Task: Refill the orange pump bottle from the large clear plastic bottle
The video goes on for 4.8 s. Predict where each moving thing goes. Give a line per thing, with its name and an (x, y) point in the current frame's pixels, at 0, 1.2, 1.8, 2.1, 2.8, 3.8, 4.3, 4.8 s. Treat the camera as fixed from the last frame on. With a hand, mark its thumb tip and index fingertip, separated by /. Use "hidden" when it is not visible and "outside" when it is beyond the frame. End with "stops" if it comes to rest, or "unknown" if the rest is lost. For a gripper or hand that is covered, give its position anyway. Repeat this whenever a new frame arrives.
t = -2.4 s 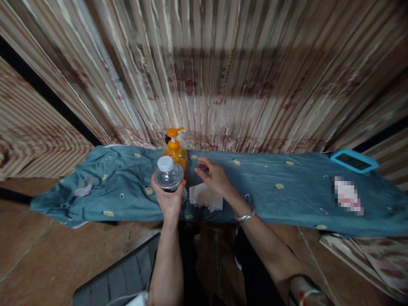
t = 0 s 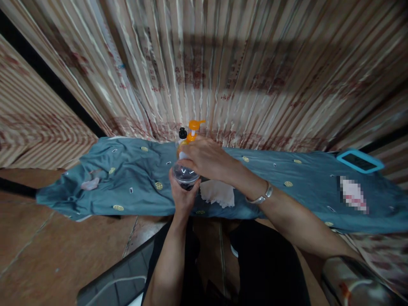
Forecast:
large clear plastic bottle: (186, 173) (185, 173) (186, 174) (186, 174) (187, 175) (175, 170) stops
white bottle cap: (183, 156) (246, 182) (246, 181) (247, 181) (247, 181) hidden hidden hidden
orange soap bottle: (189, 141) (189, 141) (189, 141) (189, 141) (228, 147) (227, 170) (225, 173) (225, 175)
orange pump head with tube: (193, 133) (193, 133) (193, 133) (193, 133) (254, 117) (244, 148) (238, 151) (238, 151)
left hand: (199, 180)/(173, 166) (198, 183)/(167, 165) (197, 182)/(177, 170) (197, 182)/(177, 170) (197, 186)/(171, 168) (187, 182)/(169, 172) (187, 185)/(160, 169) (226, 193)/(208, 164)
right hand: (181, 162)/(184, 158) (244, 184)/(243, 177) (218, 160)/(219, 150) (191, 149)/(197, 136) (239, 127)/(243, 124) (233, 156)/(236, 150) (229, 159)/(232, 152) (228, 158)/(234, 153)

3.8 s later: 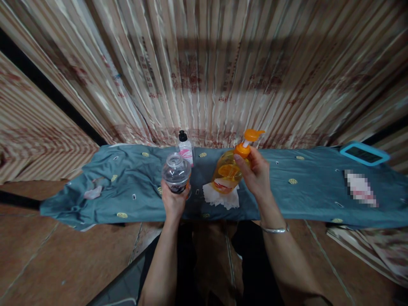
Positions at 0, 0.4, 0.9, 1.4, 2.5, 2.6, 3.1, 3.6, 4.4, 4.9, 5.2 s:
orange soap bottle: (228, 171) (226, 174) (226, 176) (226, 175) (224, 187) (224, 188) (225, 188) (226, 187) (229, 186) stops
orange pump head with tube: (244, 148) (238, 151) (238, 151) (234, 152) (237, 153) (234, 154) (237, 155) (237, 156) (243, 157) (245, 157) (247, 158)
left hand: (189, 185)/(171, 176) (190, 188)/(162, 174) (229, 194)/(209, 166) (231, 187)/(220, 172) (231, 198)/(222, 178) (231, 198)/(222, 178) (231, 198)/(222, 179) (232, 200)/(222, 181) (234, 201)/(224, 182) (235, 202)/(226, 182) (236, 202)/(228, 183)
right hand: (233, 157)/(236, 150) (229, 159)/(232, 153) (229, 159)/(234, 153) (228, 160)/(226, 155) (229, 163)/(233, 154) (231, 161)/(230, 153) (229, 163)/(229, 152) (231, 163)/(231, 154) (234, 165)/(238, 158) (236, 163)/(236, 158) (236, 163)/(240, 156)

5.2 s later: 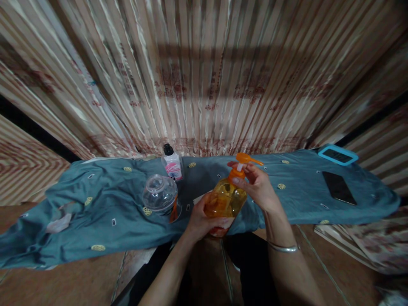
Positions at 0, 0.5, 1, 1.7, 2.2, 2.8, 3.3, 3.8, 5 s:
orange soap bottle: (224, 204) (225, 204) (226, 204) (225, 201) (217, 196) (210, 192) (208, 187) (211, 186) (212, 184)
orange pump head with tube: (238, 173) (238, 171) (241, 169) (336, 144) (322, 141) (245, 174) (247, 174) (254, 176) (254, 176)
left hand: (231, 220)/(220, 197) (231, 220)/(220, 197) (231, 221)/(222, 196) (230, 220)/(219, 196) (222, 209)/(211, 191) (217, 203)/(205, 187) (216, 198)/(202, 183) (219, 199)/(204, 182) (213, 200)/(193, 180)
right hand: (228, 179)/(231, 169) (227, 182)/(233, 171) (240, 171)/(233, 163) (341, 143)/(331, 146) (309, 141)/(315, 139) (247, 177)/(240, 171) (253, 180)/(246, 169) (230, 174)/(229, 165) (208, 203)/(213, 187)

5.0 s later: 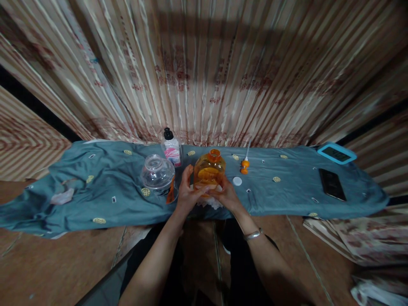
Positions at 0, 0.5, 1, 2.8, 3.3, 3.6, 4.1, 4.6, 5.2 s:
large clear plastic bottle: (159, 177) (159, 177) (159, 177) (269, 232) (258, 214) (252, 207) (251, 201) (254, 200) (263, 205)
left hand: (209, 186)/(191, 166) (204, 205)/(187, 183) (172, 200)/(131, 187) (284, 261)/(254, 200) (211, 182)/(177, 147) (213, 184)/(190, 153) (219, 185)/(207, 166) (217, 183)/(205, 165) (221, 185)/(209, 167)
right hand: (203, 188)/(210, 175) (203, 191)/(211, 175) (208, 192)/(217, 169) unknown

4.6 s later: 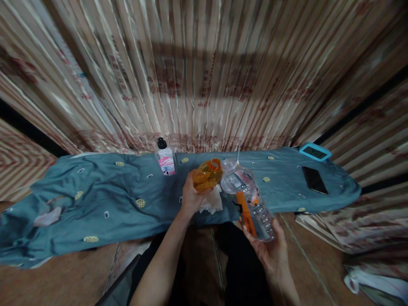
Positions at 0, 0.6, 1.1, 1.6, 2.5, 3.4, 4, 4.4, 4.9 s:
large clear plastic bottle: (247, 201) (255, 205) (260, 207) (260, 210) (262, 214) (265, 216) stops
right hand: (272, 218)/(259, 213) (282, 223)/(271, 217) (288, 230)/(277, 220) (281, 250)/(281, 219) (285, 255)/(282, 231) (288, 255)/(279, 229) (286, 254)/(281, 230) (288, 255)/(279, 236) (288, 255)/(279, 235)

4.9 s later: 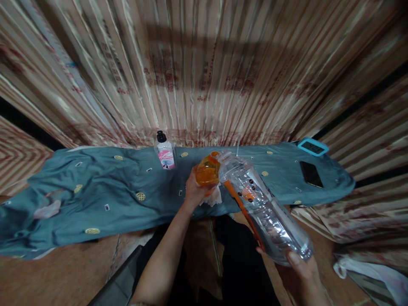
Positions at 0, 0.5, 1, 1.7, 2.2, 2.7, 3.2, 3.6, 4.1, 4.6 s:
right hand: (285, 243)/(277, 225) (283, 242)/(277, 223) (282, 242)/(274, 222) (282, 242)/(277, 218) (285, 246)/(280, 221) (293, 250)/(282, 223) (289, 251)/(282, 219) (286, 251)/(282, 220) stops

